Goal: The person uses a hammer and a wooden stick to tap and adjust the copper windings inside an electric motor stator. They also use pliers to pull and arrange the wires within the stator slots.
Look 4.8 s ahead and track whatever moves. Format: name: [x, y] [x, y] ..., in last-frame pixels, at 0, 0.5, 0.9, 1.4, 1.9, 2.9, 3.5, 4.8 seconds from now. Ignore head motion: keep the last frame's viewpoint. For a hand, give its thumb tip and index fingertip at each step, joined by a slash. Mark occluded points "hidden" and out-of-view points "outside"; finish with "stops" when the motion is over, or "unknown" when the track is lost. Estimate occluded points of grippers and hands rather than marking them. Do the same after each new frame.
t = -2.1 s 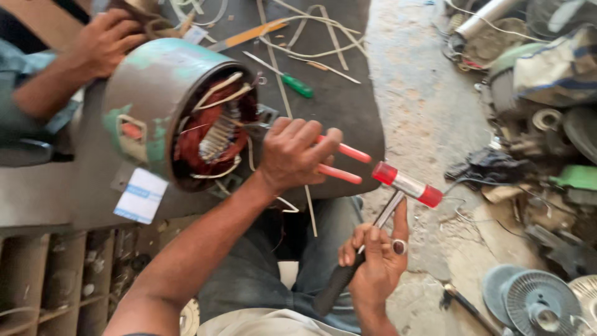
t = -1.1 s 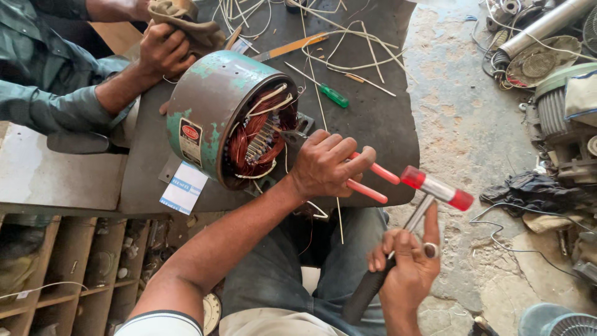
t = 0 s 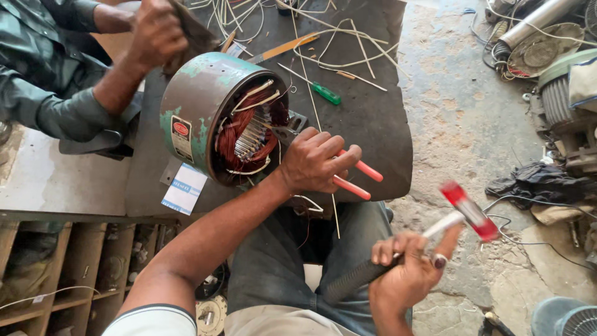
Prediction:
red-tipped mallet with black grip: [410, 245] [372, 236] [398, 243] [387, 239] [379, 236] [387, 239] [380, 238] [387, 237]
left hand: [344, 167]/[354, 152] [340, 161]/[352, 146] [344, 167]/[352, 150] [339, 158]/[352, 142] [340, 156]/[351, 138] [339, 166]/[351, 143] [335, 177]/[355, 157] [334, 167]/[352, 142]
right hand: [422, 238]/[460, 221] [372, 232]/[400, 202] [398, 238]/[437, 215] [387, 235]/[420, 206] [379, 234]/[403, 206] [396, 233]/[428, 205] [386, 232]/[417, 203] [376, 232]/[374, 237]

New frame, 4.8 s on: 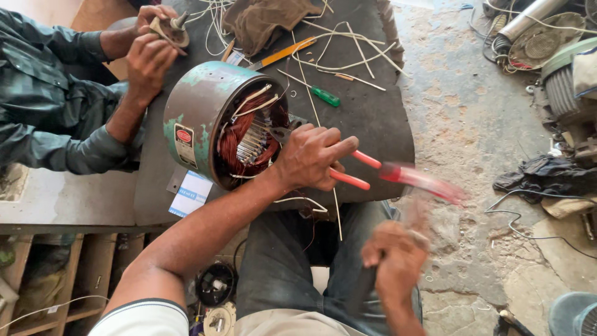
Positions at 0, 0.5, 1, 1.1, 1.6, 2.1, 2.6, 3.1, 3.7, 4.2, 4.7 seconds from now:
red-handled pliers: [322, 154] [321, 156] [325, 161] [330, 163] [326, 151] [323, 153] [325, 153] [321, 152] [320, 150] [322, 158] [356, 158]
red-tipped mallet with black grip: [392, 235] [410, 237] [406, 234] [398, 233] [390, 233] [408, 231] [417, 232] [398, 229] [383, 230] [397, 221] [379, 108]
left hand: [335, 168]/[352, 143] [339, 166]/[352, 142] [345, 173]/[355, 150] [347, 176]/[360, 153] [342, 159]/[351, 136] [341, 161]/[352, 136] [343, 158]/[351, 132] [341, 158]/[349, 133] [339, 160]/[346, 132] [363, 192]/[348, 146] [370, 170]/[383, 168]
right hand: [381, 230]/[379, 235] [401, 224]/[412, 210] [410, 226]/[450, 200] [404, 227]/[439, 200] [396, 227]/[419, 196] [418, 226]/[450, 207] [422, 228]/[463, 203] [401, 223]/[432, 193] [388, 224]/[413, 195] [393, 213]/[419, 182] [372, 116]/[365, 93]

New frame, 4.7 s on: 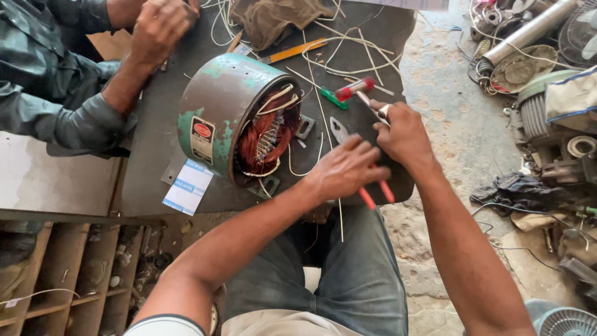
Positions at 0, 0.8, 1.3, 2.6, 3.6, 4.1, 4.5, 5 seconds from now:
green motor stator with copper windings: [241, 119] [233, 124] [228, 131] [233, 122] [230, 114] [232, 118] [237, 126] [255, 128]
red-handled pliers: [359, 163] [355, 148] stops
red-tipped mallet with black grip: [384, 117] [396, 138] stops
left hand: [373, 176]/[386, 175] [182, 90]/[179, 84] [207, 118]/[210, 116] [214, 105]/[221, 106] [221, 95]/[236, 98] [216, 102]/[233, 105] [217, 107]/[236, 109] [242, 98]/[265, 103]
right hand: [377, 124]/[372, 100] [289, 166]/[314, 129] [282, 135]/[300, 105] [278, 157]/[276, 137] [283, 120]/[300, 97] [281, 120]/[296, 99] [286, 119]/[299, 102] [289, 114]/[308, 98]

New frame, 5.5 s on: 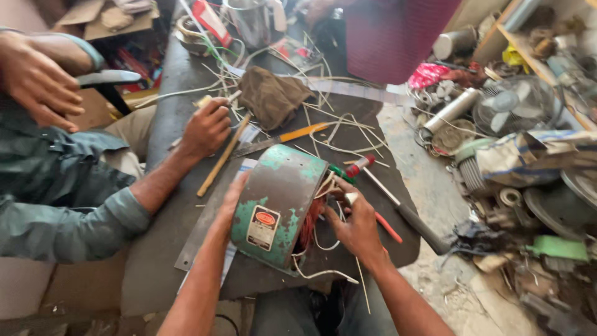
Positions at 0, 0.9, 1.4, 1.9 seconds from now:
green motor stator with copper windings: [280, 207] [277, 204] [292, 218] [294, 200]
brown cloth rag: [271, 96] [271, 96] [271, 96] [314, 49]
left hand: [250, 175]/[256, 176] [248, 159]/[246, 143] [229, 130]/[233, 126] [235, 130]/[234, 119]
right hand: [326, 207]/[336, 185] [316, 102]/[316, 83] [289, 110]/[301, 88] [323, 33]/[322, 30]

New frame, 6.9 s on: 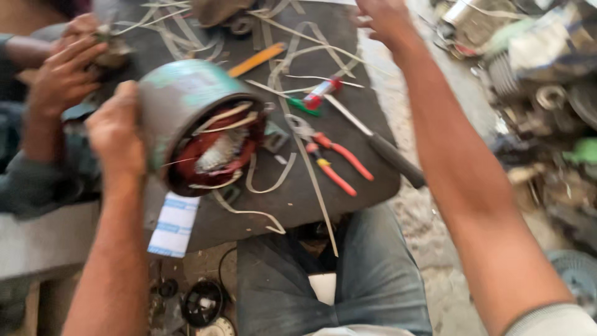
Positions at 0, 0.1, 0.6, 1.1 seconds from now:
green motor stator with copper windings: [201, 126] [208, 121] [207, 114] [207, 126]
left hand: [127, 87]/[140, 116] [131, 86]/[148, 111] [134, 66]/[160, 96] [125, 86]/[157, 105]
right hand: [349, 8]/[354, 8] [361, 55]/[364, 43] [334, 178]/[338, 158] [324, 165]/[332, 142]

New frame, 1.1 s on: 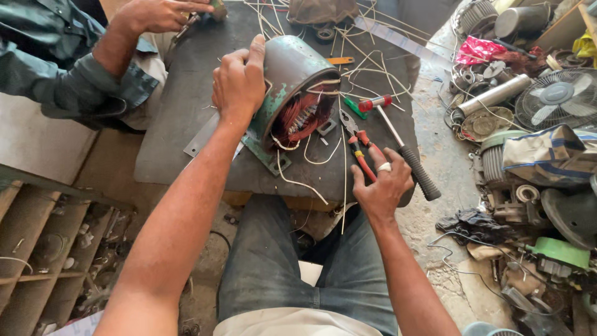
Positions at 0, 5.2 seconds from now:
left hand: [258, 36]/[258, 63] [256, 46]/[259, 77]
right hand: [356, 166]/[371, 148] [535, 134]/[558, 106]

